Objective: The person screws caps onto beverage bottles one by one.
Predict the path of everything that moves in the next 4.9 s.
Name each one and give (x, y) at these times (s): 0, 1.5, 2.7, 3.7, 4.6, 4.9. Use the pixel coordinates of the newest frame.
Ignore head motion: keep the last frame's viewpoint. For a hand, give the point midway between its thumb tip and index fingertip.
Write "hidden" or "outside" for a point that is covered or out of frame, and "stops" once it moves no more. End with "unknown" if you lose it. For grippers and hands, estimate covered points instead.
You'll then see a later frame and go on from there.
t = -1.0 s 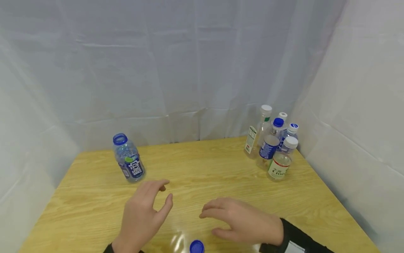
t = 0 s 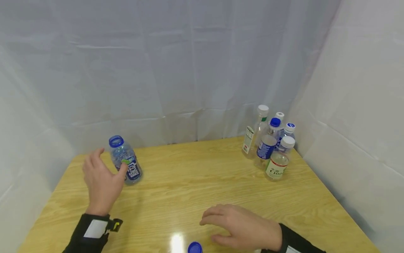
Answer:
clear blue bottle with dark blue label: (126, 162) (126, 162) (140, 158) (160, 185) (166, 196) (167, 196)
left hand: (112, 155) (123, 163) (139, 161) (153, 187) (161, 195) (160, 196)
right hand: (200, 228) (203, 228) (202, 230) (198, 234) (184, 246) (178, 252)

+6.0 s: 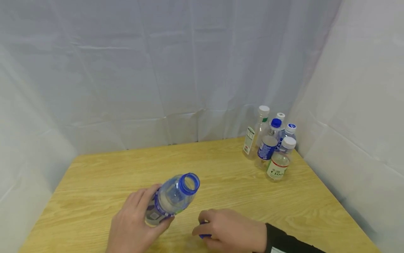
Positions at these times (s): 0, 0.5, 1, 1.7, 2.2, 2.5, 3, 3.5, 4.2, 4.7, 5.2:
clear blue bottle with dark blue label: (170, 200) (174, 203) (176, 205) (182, 207) (186, 210) (188, 214) (191, 220) (193, 218) stops
blue bottle cap: (205, 231) (214, 210) (221, 190) (215, 190) (212, 198) (214, 202) (217, 208) (221, 201) (222, 197) (221, 204) (221, 200)
left hand: (163, 199) (167, 203) (169, 205) (174, 208) (177, 210) (180, 213) (184, 217) (185, 217) stops
right hand: (192, 235) (206, 210) (219, 196) (210, 191) (204, 198) (206, 202) (210, 209) (208, 200) (208, 194) (212, 203) (210, 199)

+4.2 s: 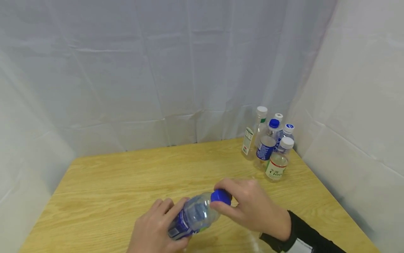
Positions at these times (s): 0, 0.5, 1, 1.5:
clear blue bottle with dark blue label: (194, 216) (194, 218) (195, 217) (201, 199)
blue bottle cap: (221, 197) (220, 204) (219, 201) (224, 179)
left hand: (185, 216) (185, 217) (187, 216) (182, 206)
right hand: (207, 195) (211, 204) (209, 200) (214, 178)

